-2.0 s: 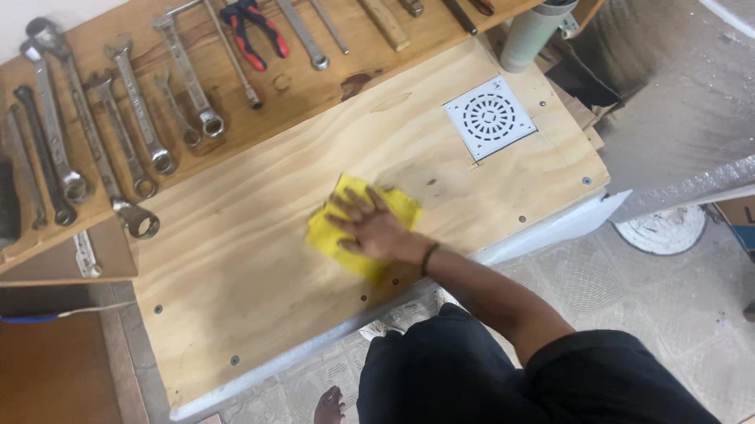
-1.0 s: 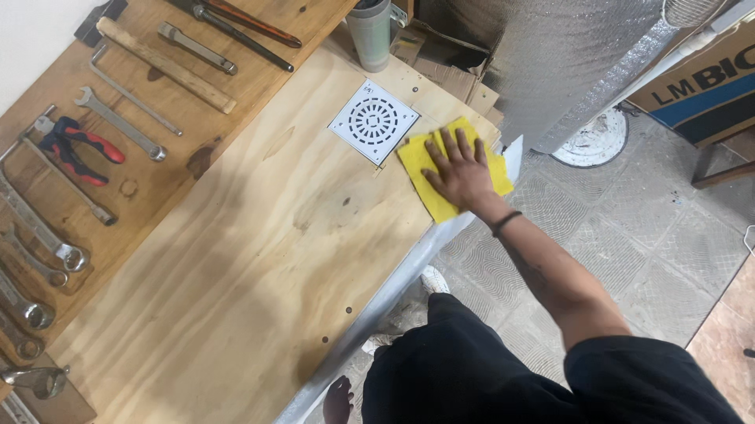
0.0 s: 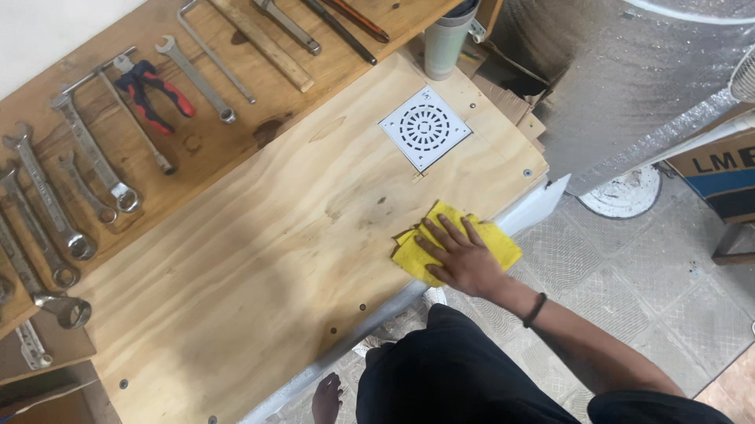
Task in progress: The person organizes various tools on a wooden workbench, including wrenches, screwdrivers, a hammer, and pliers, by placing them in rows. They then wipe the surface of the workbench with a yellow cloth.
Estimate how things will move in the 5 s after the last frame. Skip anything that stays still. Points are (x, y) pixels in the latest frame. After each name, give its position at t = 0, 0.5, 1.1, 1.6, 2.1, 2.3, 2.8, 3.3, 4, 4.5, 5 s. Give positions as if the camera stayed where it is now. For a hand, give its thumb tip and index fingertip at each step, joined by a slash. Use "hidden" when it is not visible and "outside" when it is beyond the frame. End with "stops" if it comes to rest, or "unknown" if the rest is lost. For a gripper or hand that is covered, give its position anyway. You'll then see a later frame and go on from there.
yellow cloth: (454, 247) (324, 290) (241, 284) (209, 266) (188, 349) (130, 348) outside outside outside outside (151, 341)
left hand: (337, 374)/(338, 369) (337, 395)/(339, 395) (337, 413)/(338, 410) outside outside outside outside outside outside outside outside
right hand: (426, 269)/(414, 236) (341, 300)/(320, 274) (288, 284)/(265, 262) (264, 246)/(253, 218) (322, 271)/(295, 253) (223, 287)/(207, 262) (259, 305)/(232, 284) (261, 405)/(216, 403) outside (160, 372)/(140, 349) (288, 264)/(268, 240)

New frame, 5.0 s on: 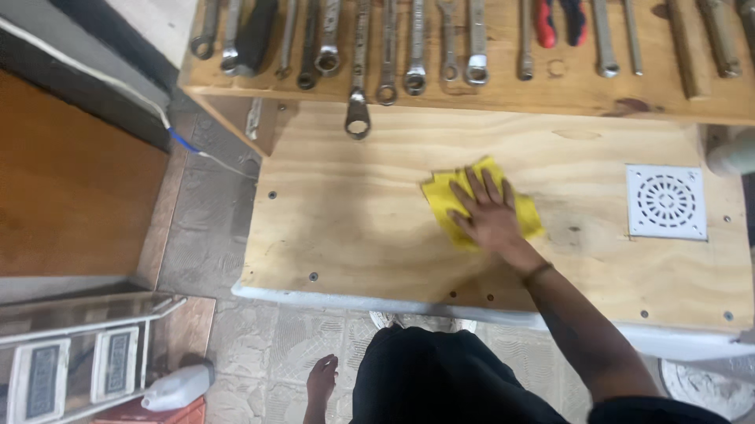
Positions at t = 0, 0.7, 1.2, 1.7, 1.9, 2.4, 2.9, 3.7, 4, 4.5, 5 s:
yellow cloth: (481, 206) (504, 288) (678, 300) (718, 290) (723, 292) (691, 245) stops
dark double ring wrench: (208, 26) (208, 26) (208, 26) (208, 26) (208, 26) (208, 26) (208, 26) outside outside outside (206, 215)
left hand: (337, 355)/(338, 352) (362, 326)/(363, 322) (372, 317)/(372, 314) (377, 323)/(374, 321) (373, 320)/(371, 319) (380, 323)/(376, 319) (386, 319)/(384, 322) outside outside (154, 9)/(129, 14) (234, 239)/(212, 230)
right hand: (451, 213)/(452, 181) (486, 288)/(496, 255) (667, 281)/(687, 259) (707, 270)/(730, 251) (706, 268)/(746, 253) (574, 263)/(589, 243) (511, 251)/(510, 229) (509, 246)/(514, 229) (507, 246)/(513, 229) stops

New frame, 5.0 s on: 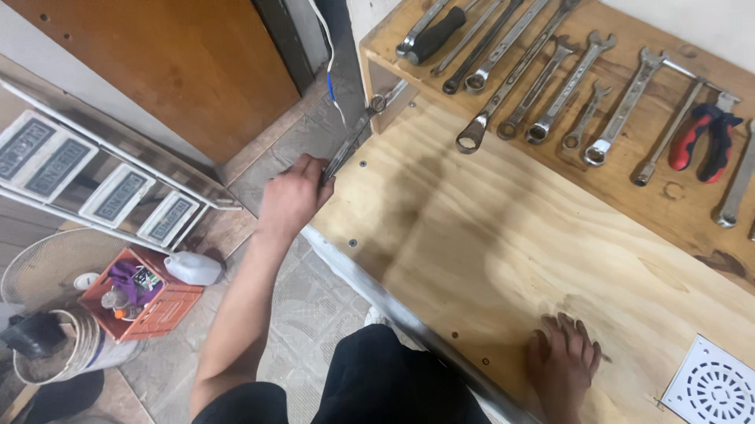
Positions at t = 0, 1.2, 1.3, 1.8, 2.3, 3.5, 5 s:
dark double ring wrench: (349, 144) (369, 162) (372, 174) stops
silver combination wrench: (422, 24) (422, 24) (422, 24) (440, 3) (426, 3) (359, 194) (367, 196)
black-handled screwdriver: (448, 24) (448, 24) (448, 24) (448, 24) (448, 24) (448, 24) (464, 15)
left hand: (333, 180)/(322, 165) (367, 168)/(365, 157) (379, 145)/(376, 132) (442, 15)/outside (432, 10)/(427, 1) (356, 209)/(357, 196) (459, 32)/(452, 7)

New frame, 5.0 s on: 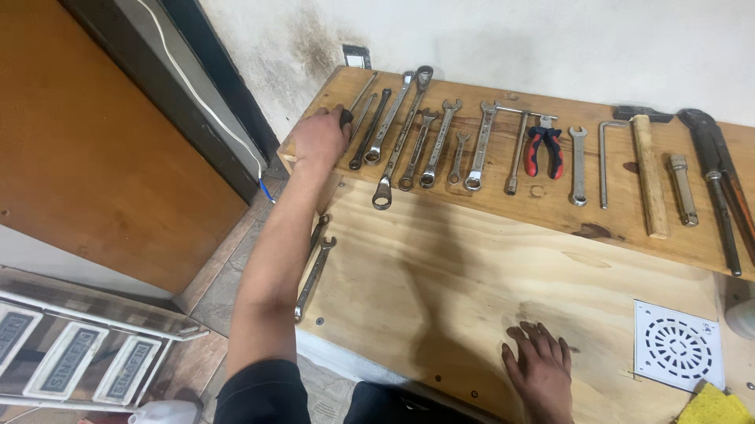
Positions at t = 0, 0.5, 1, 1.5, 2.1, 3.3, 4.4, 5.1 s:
black-handled screwdriver: (349, 112) (316, 144) (314, 264) (326, 272) stops
thin steel rod tool: (363, 118) (363, 118) (363, 118) (363, 118) (363, 118) (350, 100) (343, 285) (341, 290)
left hand: (350, 124)/(339, 109) (315, 166)/(304, 139) (311, 292)/(300, 273) (328, 292)/(319, 277) (318, 221)/(309, 205) (350, 111)/(344, 109) (344, 292)/(340, 290) (367, 183)/(364, 168)

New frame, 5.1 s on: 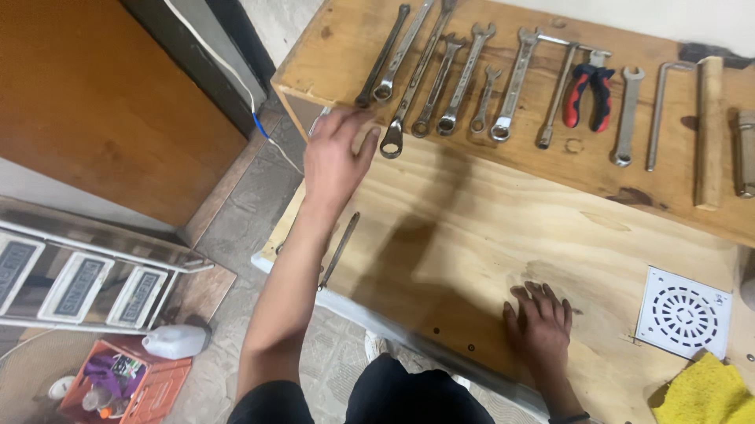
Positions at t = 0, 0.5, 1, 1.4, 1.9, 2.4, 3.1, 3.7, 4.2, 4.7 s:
black ring wrench: (383, 55) (386, 46) (371, 38) (341, 123) (356, 244) (357, 241) (363, 260) stops
silver double ring wrench: (405, 47) (405, 47) (405, 47) (405, 47) (405, 47) (405, 47) (405, 47) (412, 32) (378, 49) (384, 236)
left hand: (374, 131)/(372, 112) (389, 54)/(375, 61) (378, 45)/(363, 56) (339, 148)/(333, 133) (358, 260)/(351, 251) (361, 256)/(350, 244) (390, 89)/(380, 66) (401, 44)/(402, 48) (372, 83)/(369, 44) (373, 275)/(376, 258)

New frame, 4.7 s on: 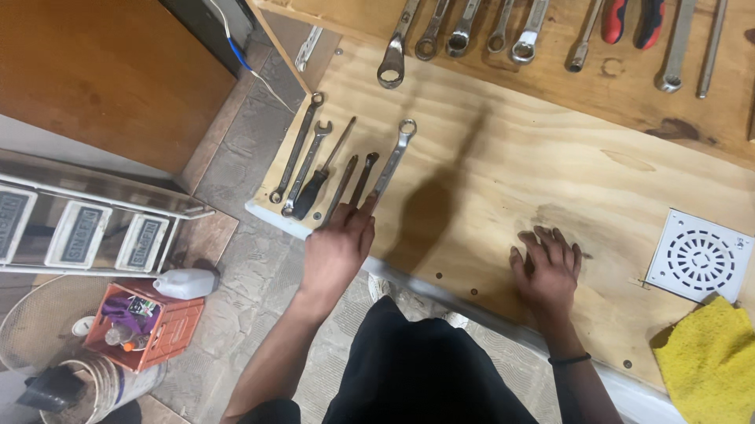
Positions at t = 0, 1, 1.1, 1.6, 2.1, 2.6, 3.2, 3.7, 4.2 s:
long offset ring wrench: (401, 33) (401, 33) (401, 33) outside outside outside (374, 210) (393, 200) (392, 201)
left hand: (373, 219)/(376, 201) (380, 199)/(372, 176) (384, 177)/(374, 150) outside outside outside (383, 221)/(377, 206) (386, 212)/(391, 199) (383, 207)/(391, 187)

